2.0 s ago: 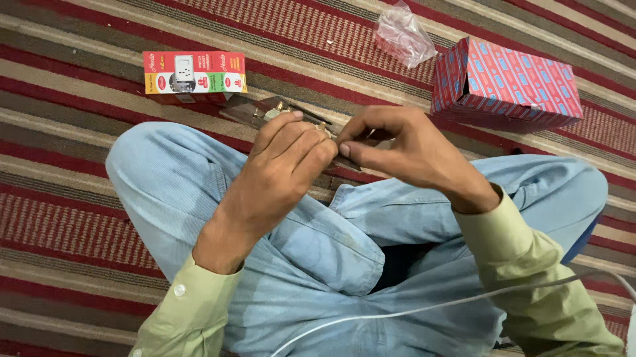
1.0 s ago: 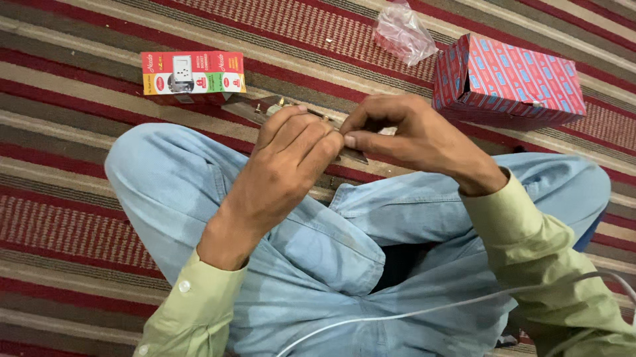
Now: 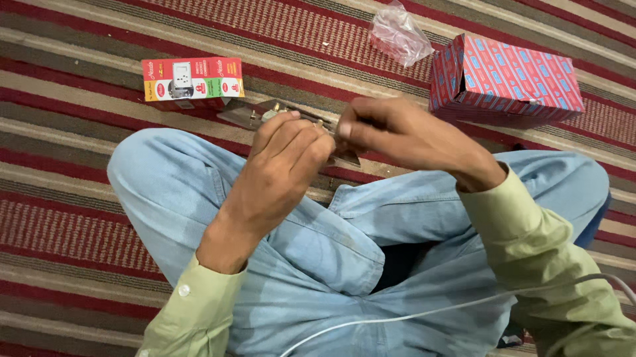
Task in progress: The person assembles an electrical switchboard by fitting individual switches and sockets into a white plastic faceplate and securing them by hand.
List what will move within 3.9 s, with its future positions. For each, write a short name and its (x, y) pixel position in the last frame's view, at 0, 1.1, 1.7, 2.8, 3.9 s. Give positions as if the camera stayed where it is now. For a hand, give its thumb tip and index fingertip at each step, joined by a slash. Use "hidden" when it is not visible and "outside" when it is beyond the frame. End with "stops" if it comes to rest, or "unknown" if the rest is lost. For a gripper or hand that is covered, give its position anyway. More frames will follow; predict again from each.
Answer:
white switchboard faceplate with socket: (296, 123) (350, 70) (333, 113) (320, 121) (327, 119)
left hand: (319, 147)/(332, 146) (350, 84)/(342, 62) (292, 110)/(284, 93) (277, 126)/(268, 107) (280, 122)/(264, 99)
right hand: (339, 130)/(344, 149) (342, 188)/(336, 173) (354, 127)/(368, 90) (280, 124)/(285, 95) (300, 119)/(305, 99)

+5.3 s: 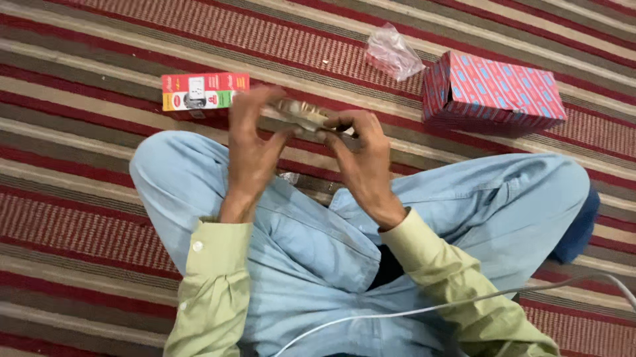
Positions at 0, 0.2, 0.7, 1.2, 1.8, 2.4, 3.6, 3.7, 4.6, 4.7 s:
white switchboard faceplate with socket: (323, 124) (326, 130) (308, 118) (299, 110) (298, 114) (300, 116) (320, 115) (324, 116) (340, 116) (332, 130)
left hand: (304, 127)/(285, 96) (295, 125)/(269, 113) (274, 123)/(272, 118) (270, 120)/(273, 115) (270, 120)/(278, 128) (271, 121)/(279, 125) (268, 118)/(274, 115) (263, 121)/(270, 118) (280, 100)/(290, 98) (287, 102)/(281, 109)
right hand: (321, 134)/(330, 124) (311, 140)/(320, 130) (288, 146)/(286, 129) (278, 113)/(277, 105) (287, 112)/(282, 99) (288, 123)/(280, 100) (379, 115)/(381, 91) (374, 113)/(380, 87) (326, 125)/(318, 114) (320, 143)/(311, 130)

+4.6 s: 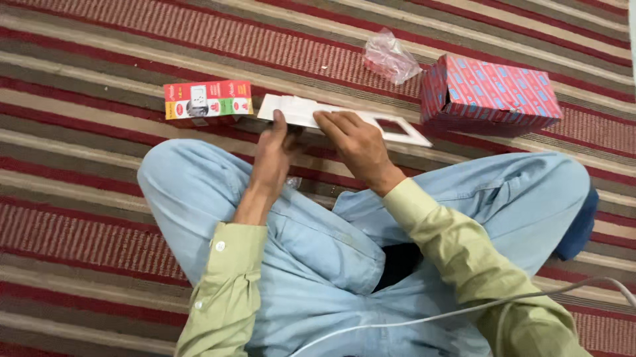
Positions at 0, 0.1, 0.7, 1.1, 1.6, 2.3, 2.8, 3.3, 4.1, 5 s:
white switchboard faceplate with socket: (340, 118) (332, 132) (333, 136) (342, 135) stops
left hand: (281, 104)/(290, 102) (287, 105)/(280, 112) (288, 124)/(266, 136) (308, 135)/(303, 123) (331, 150)/(331, 150) (327, 139)/(322, 153) (330, 141)/(326, 157) (330, 146)/(328, 154) (319, 142)/(314, 158) (318, 146)/(318, 146)
right hand: (327, 127)/(318, 116) (321, 145)/(312, 133) (338, 189)/(333, 186) (334, 165)/(331, 156) (336, 156)/(336, 147) (334, 156)/(334, 152) (337, 154)/(336, 151) (337, 155)/(336, 151) (330, 173)/(333, 166) (331, 157)/(332, 145)

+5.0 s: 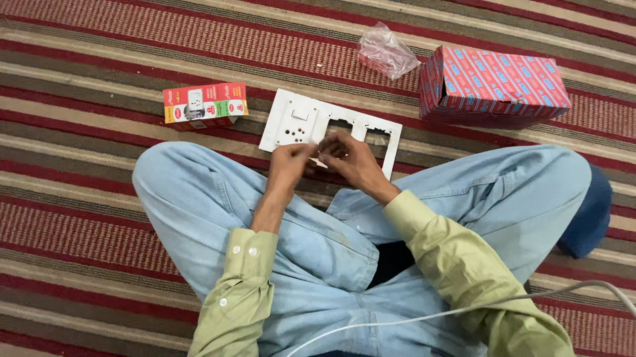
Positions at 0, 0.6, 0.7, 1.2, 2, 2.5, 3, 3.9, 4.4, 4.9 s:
white switchboard faceplate with socket: (331, 134) (330, 134) (329, 135) (328, 136) (327, 133) (328, 132) (330, 131) (333, 130) (342, 132) (345, 128)
small metal screw: (318, 150) (318, 139) (314, 137) (305, 139) hidden hidden (313, 142) hidden hidden hidden
left hand: (310, 146)/(311, 146) (297, 135)/(281, 143) (296, 133)/(282, 138) (293, 132)/(278, 137) (296, 128)/(288, 133) (295, 131)/(287, 135) (297, 131)/(281, 137) (312, 129)/(290, 132) (326, 140)/(298, 137) (334, 139)/(307, 140)
right hand: (320, 156)/(322, 145) (317, 142)/(319, 137) (316, 141)/(316, 133) (309, 144)/(305, 138) (311, 155)/(309, 141) (307, 156)/(309, 144) (315, 147)/(317, 138) (313, 147)/(322, 146) (320, 148)/(331, 142) (321, 148)/(329, 149)

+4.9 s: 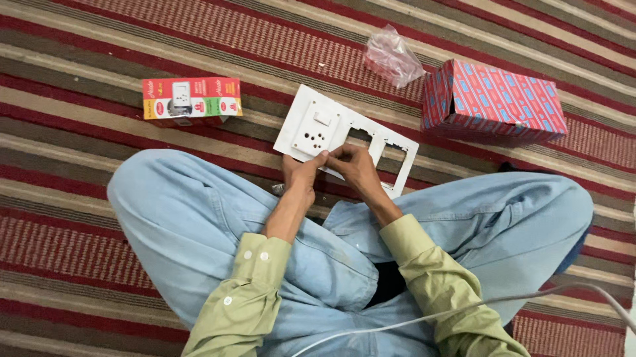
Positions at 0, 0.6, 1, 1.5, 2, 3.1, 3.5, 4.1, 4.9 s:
left hand: (333, 148)/(301, 145) (334, 145)/(301, 145) (323, 140)/(295, 145) (315, 155)/(306, 154) (325, 151)/(303, 150) (305, 137)/(299, 146) (306, 137)/(299, 144) (310, 139)/(296, 143) (313, 140)/(300, 144)
right hand: (320, 159)/(327, 158) (318, 161)/(324, 162) (319, 158)/(323, 160) (325, 156)/(328, 157) (339, 154)/(343, 145) (324, 157)/(323, 152) (324, 159)/(323, 151) (320, 156)/(321, 153) (318, 163)/(322, 158)

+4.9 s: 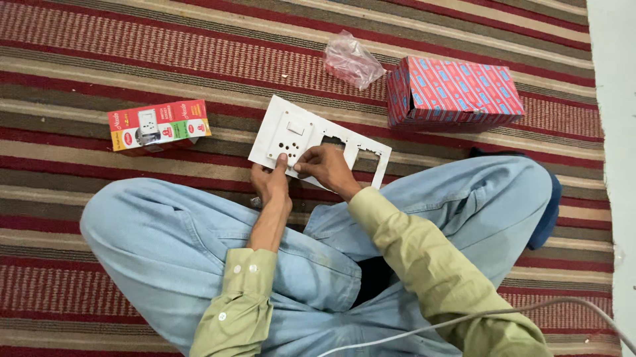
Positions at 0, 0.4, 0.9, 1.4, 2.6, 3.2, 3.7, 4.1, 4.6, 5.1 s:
left hand: (284, 148)/(273, 153) (285, 151)/(272, 155) (287, 148)/(273, 149) (288, 147)/(275, 149) (305, 160)/(290, 164) (303, 158)/(291, 166) (303, 157)/(291, 166) (301, 157)/(289, 164) (300, 151)/(291, 162) (286, 152)/(286, 159)
right hand: (290, 169)/(295, 164) (294, 170)/(297, 166) (293, 167)/(296, 163) (303, 167)/(301, 161) (301, 166)/(301, 159) (302, 164)/(303, 160) (303, 163)/(305, 161) (302, 164)/(304, 162) (310, 158)/(309, 151) (314, 160)/(309, 152)

